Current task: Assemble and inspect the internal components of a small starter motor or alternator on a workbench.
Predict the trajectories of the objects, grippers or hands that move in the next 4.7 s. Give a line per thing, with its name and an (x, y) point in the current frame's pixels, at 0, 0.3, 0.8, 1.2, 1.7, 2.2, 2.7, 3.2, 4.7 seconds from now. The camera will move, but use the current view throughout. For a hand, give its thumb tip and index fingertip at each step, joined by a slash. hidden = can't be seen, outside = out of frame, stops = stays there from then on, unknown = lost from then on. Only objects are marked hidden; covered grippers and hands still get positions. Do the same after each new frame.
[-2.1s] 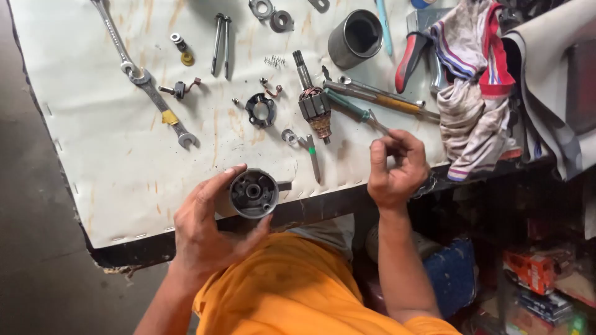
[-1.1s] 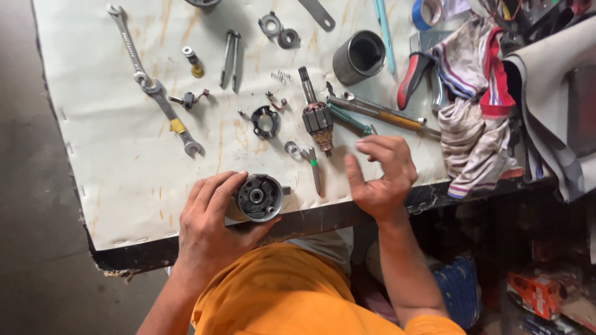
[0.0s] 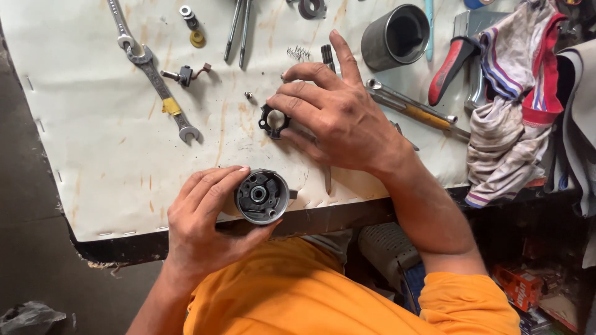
black plastic brush holder ring: (276, 119) (276, 122) (275, 126) (274, 128) (272, 131) (271, 136) (270, 154) (255, 197) (248, 194)
right hand: (283, 133)/(271, 102) (281, 141)/(274, 101) (292, 134)/(275, 111) (292, 133)/(278, 112) (294, 139)/(281, 115) (292, 141)/(281, 119) (293, 160)/(283, 134) (292, 196)/(266, 184) (260, 208)/(258, 194)

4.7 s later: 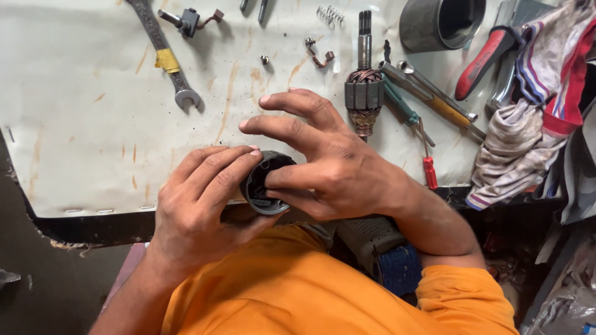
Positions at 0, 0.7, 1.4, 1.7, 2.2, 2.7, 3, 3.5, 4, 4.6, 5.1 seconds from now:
round metal motor end housing: (267, 183) (274, 184) (278, 176) (279, 176) (278, 175) (280, 173) (281, 180) (279, 187) (279, 194) (281, 204) (279, 211)
black plastic brush holder ring: (267, 180) (272, 180) (277, 172) (279, 172) (278, 171) (277, 170) (279, 177) (277, 184) (277, 190) (278, 202) (277, 206)
terminal bolt with carbon brush: (189, 21) (189, 21) (189, 21) (189, 21) (189, 21) (189, 21) (189, 21) (189, 21) (189, 21) (189, 21) (191, 35)
left hand: (277, 204)/(254, 153) (281, 200)/(254, 153) (280, 192)/(266, 182) (277, 192)/(266, 184) (278, 190)/(265, 182) (284, 196)/(259, 177) (278, 201)/(256, 177) (281, 206)/(259, 169) (279, 212)/(260, 173) (287, 222)/(269, 178) (287, 237)/(266, 203)
right hand: (274, 194)/(275, 179) (306, 179)/(306, 168) (297, 163)/(305, 148) (299, 164)/(303, 143) (300, 168)/(299, 138) (320, 150)/(326, 133) (416, 54)/(422, 56) (410, 50)/(420, 40) (438, 38)/(452, 30) (288, 94)/(290, 76) (214, 60)/(217, 32)

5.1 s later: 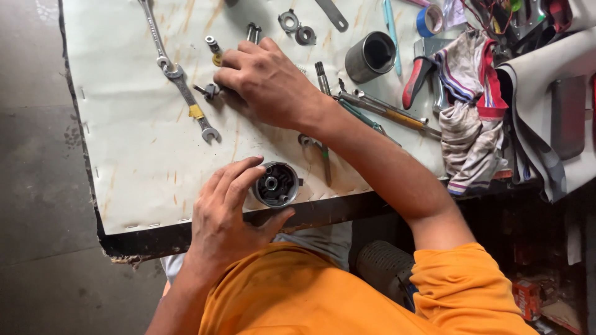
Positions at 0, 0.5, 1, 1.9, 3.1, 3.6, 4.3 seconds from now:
round metal motor end housing: (276, 184) (276, 184) (273, 177) (273, 177) (277, 176) (297, 191) (292, 169)
black plastic brush holder ring: (274, 183) (274, 183) (270, 178) (263, 168) (223, 146) stops
terminal bolt with carbon brush: (210, 91) (264, 97) (322, 117) (317, 127) (329, 177) (315, 193) (325, 169)
left hand: (288, 210)/(261, 168) (269, 197)/(258, 183) (253, 187)/(242, 191) (251, 192)/(237, 189) (276, 204)/(274, 151) (300, 220)/(291, 161) (300, 196)/(285, 148)
right hand: (223, 97)/(224, 81) (282, 107)/(289, 98) (338, 125)/(344, 121) (338, 135)/(344, 128) (344, 177)/(343, 172) (318, 192)/(327, 171) (327, 174)/(338, 163)

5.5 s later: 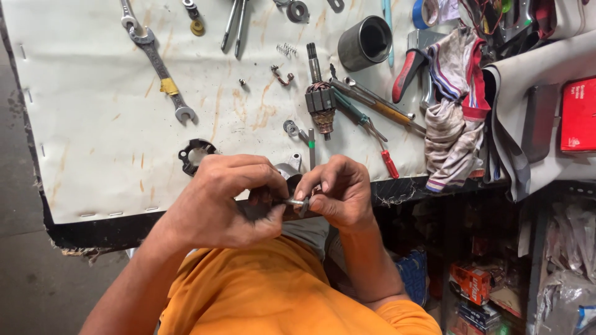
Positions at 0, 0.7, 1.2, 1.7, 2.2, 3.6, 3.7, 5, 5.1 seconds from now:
round metal motor end housing: (289, 177) (289, 177) (289, 177) (285, 179) (280, 183) (281, 192) (281, 192) (288, 188) (290, 186)
terminal bolt with carbon brush: (300, 203) (313, 181) (308, 188) (306, 188) (290, 184) (267, 173) (266, 172) (276, 173) (277, 173)
left hand: (279, 209)/(281, 198) (255, 196)/(252, 184) (241, 202)/(246, 195) (279, 214)/(260, 153) (284, 209)/(257, 167) (289, 220)/(259, 179) (290, 220)/(260, 178) (285, 216)/(258, 178) (286, 215)/(260, 178)
right hand: (315, 203)/(328, 188) (317, 194)/(318, 178) (322, 187)/(314, 177) (317, 192)/(314, 181) (301, 184)/(303, 173) (276, 182)/(273, 166) (275, 182)/(271, 163) (279, 179)/(276, 165) (282, 178)/(276, 165)

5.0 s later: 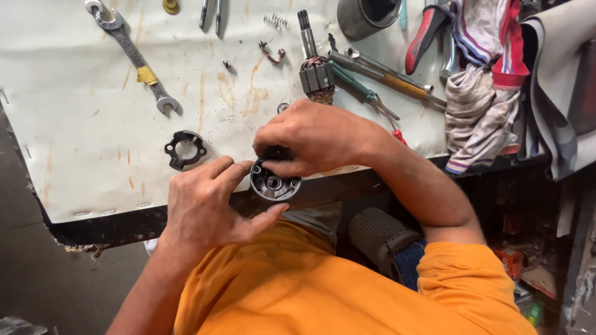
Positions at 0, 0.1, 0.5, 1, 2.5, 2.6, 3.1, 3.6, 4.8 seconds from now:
round metal motor end housing: (275, 180) (277, 178) (267, 182) (267, 182) (280, 207) (279, 212) (261, 201) (259, 194) (257, 190)
terminal bolt with carbon brush: (264, 162) (265, 162) (256, 152) hidden (269, 202) (271, 207) (276, 202) (276, 197) (270, 197)
small shiny metal washer: hidden hidden hidden hidden (281, 174) (277, 179) (275, 196) (274, 194) (265, 194)
left hand: (278, 206)/(247, 167) (280, 205)/(249, 166) (165, 163)/(206, 147) (142, 162)/(230, 106) (255, 208)/(259, 207) (258, 210)/(261, 211) (263, 207)/(266, 211) (264, 202)/(266, 207) (249, 203)/(249, 198)
right hand: (270, 166)/(266, 152) (273, 166)/(265, 151) (287, 146)/(279, 133) (261, 171)/(254, 155) (289, 177)/(288, 164) (285, 184)/(286, 170) (288, 194)/(286, 178) (290, 197)/(279, 182) (276, 204)/(259, 178)

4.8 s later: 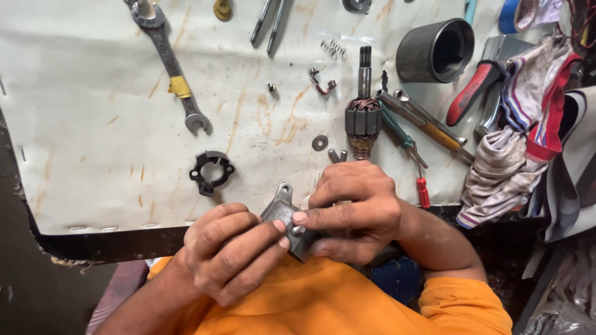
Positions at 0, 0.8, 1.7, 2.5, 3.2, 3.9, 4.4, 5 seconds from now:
round metal motor end housing: (292, 226) (294, 231) (292, 231) (310, 213) (309, 223) (295, 201) (295, 181) (298, 190)
terminal bolt with carbon brush: (298, 230) (301, 238) (302, 239) (284, 174) (289, 179) (285, 151) (282, 131) (294, 149)
left hand: (277, 234)/(282, 234) (280, 244)/(282, 272) (282, 266)/(271, 270) (266, 231)/(246, 186) (294, 261)/(270, 201) (290, 184)/(283, 163) (293, 226)/(299, 138) (294, 218)/(306, 158)
right hand: (310, 246)/(298, 216) (302, 269)/(304, 237) (308, 272)/(303, 231) (346, 220)/(296, 173) (350, 238)/(300, 182) (328, 222)/(293, 156) (332, 192)/(315, 134) (304, 192)/(302, 177)

